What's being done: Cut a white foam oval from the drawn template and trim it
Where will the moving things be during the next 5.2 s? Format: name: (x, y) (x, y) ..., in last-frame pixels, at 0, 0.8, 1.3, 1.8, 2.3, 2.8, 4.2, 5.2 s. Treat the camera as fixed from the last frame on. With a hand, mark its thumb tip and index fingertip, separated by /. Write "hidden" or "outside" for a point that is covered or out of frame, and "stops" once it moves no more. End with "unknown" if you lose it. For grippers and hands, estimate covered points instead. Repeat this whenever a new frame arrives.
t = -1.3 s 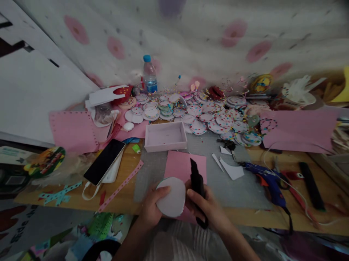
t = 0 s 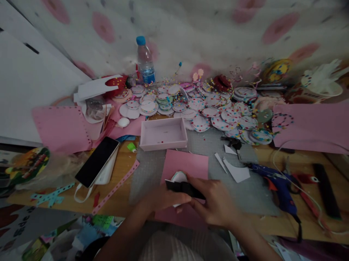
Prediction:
white foam oval: (178, 187) (178, 189) (177, 190) (176, 187) (175, 183) (172, 185) (177, 201) (175, 197)
black utility knife: (188, 190) (189, 190) (187, 192) (188, 189) (197, 176) (210, 163) (186, 201) (186, 199)
left hand: (189, 198)/(182, 206) (194, 197)/(187, 200) (190, 197)/(182, 204) (191, 189)/(188, 195) (188, 187)/(185, 170) (171, 193)/(178, 170) (188, 213)/(191, 193) (187, 207)/(192, 181)
right hand: (187, 199)/(184, 186) (189, 199)/(187, 191) (186, 201)/(186, 194) (185, 197)/(187, 192) (192, 180)/(198, 183) (204, 168)/(208, 171) (187, 211)/(188, 208) (183, 210)/(185, 203)

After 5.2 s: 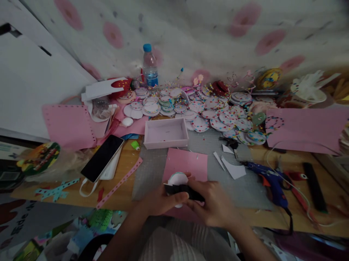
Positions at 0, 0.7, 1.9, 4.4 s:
black utility knife: (187, 192) (188, 190) (201, 180) (200, 176)
left hand: (189, 196)/(193, 175) (190, 194)/(194, 177) (187, 184)/(188, 170) unknown
right hand: (184, 201)/(186, 196) (188, 197)/(185, 188) (191, 177)/(191, 177) (194, 178)/(197, 182)

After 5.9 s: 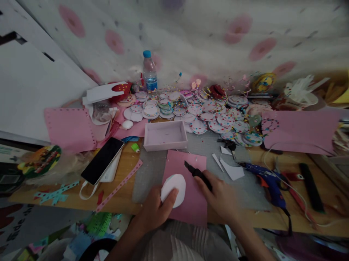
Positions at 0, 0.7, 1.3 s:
black utility knife: (199, 176) (194, 180) (184, 193)
left hand: (176, 190)/(173, 201) (174, 191)/(171, 194) (176, 196)/(173, 207)
right hand: (194, 180)/(198, 184) (191, 184)/(196, 188) (180, 199)/(189, 202)

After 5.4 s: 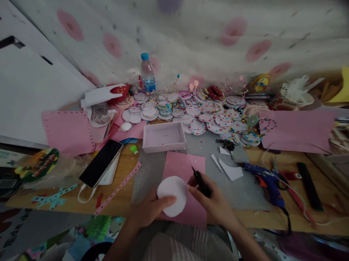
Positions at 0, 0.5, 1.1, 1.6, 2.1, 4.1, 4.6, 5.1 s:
white foam oval: (172, 196) (172, 191) (173, 186) (172, 191) (173, 184) (174, 178) (169, 181) (164, 184)
black utility knife: (201, 183) (189, 183) (181, 198) (191, 179) (200, 191) (199, 184) (190, 196) (197, 183)
left hand: (176, 197)/(176, 192) (178, 192)/(176, 202) (172, 198)/(172, 208) (177, 191)/(173, 206) (172, 177)/(173, 182) unknown
right hand: (189, 185)/(190, 187) (183, 191)/(186, 188) (178, 204)/(187, 206) (188, 183)/(192, 186) (185, 186)/(186, 188) (185, 179)/(188, 185) (184, 201)/(192, 203) (193, 186)/(196, 188)

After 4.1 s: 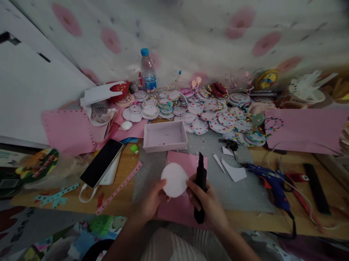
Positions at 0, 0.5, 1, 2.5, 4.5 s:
white foam oval: (174, 180) (170, 183) (164, 186) (139, 186) hidden
black utility knife: (201, 186) (191, 198) (198, 185) (233, 189) (267, 172)
pink paper sheet: (185, 188) (185, 188) (185, 188) (185, 188) (233, 174)
right hand: (186, 181)/(189, 187) (185, 203)/(193, 205) (194, 188)/(197, 189) (217, 179)/(212, 177) (248, 172)/(252, 174)

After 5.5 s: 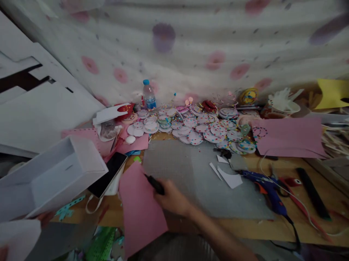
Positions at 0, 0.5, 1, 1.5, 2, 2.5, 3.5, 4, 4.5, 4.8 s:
white foam oval: hidden (138, 171) (152, 155) (151, 160) (158, 173) (181, 170) (172, 172) stops
black utility knife: (156, 185) (220, 193) (217, 192) (210, 190) (214, 188) (203, 162) (179, 177) (180, 176) (188, 167) (181, 177)
pink paper sheet: (141, 207) (193, 196) (191, 194) (186, 193) stops
right hand: (160, 193)/(157, 194) (208, 189)/(209, 191) (206, 186)/(203, 185) (201, 186)/(199, 184) (203, 181)/(204, 181) (192, 162)/(196, 160) (177, 181)/(180, 178) (177, 181)/(182, 177) (184, 171)/(187, 169) (177, 182)/(181, 178)

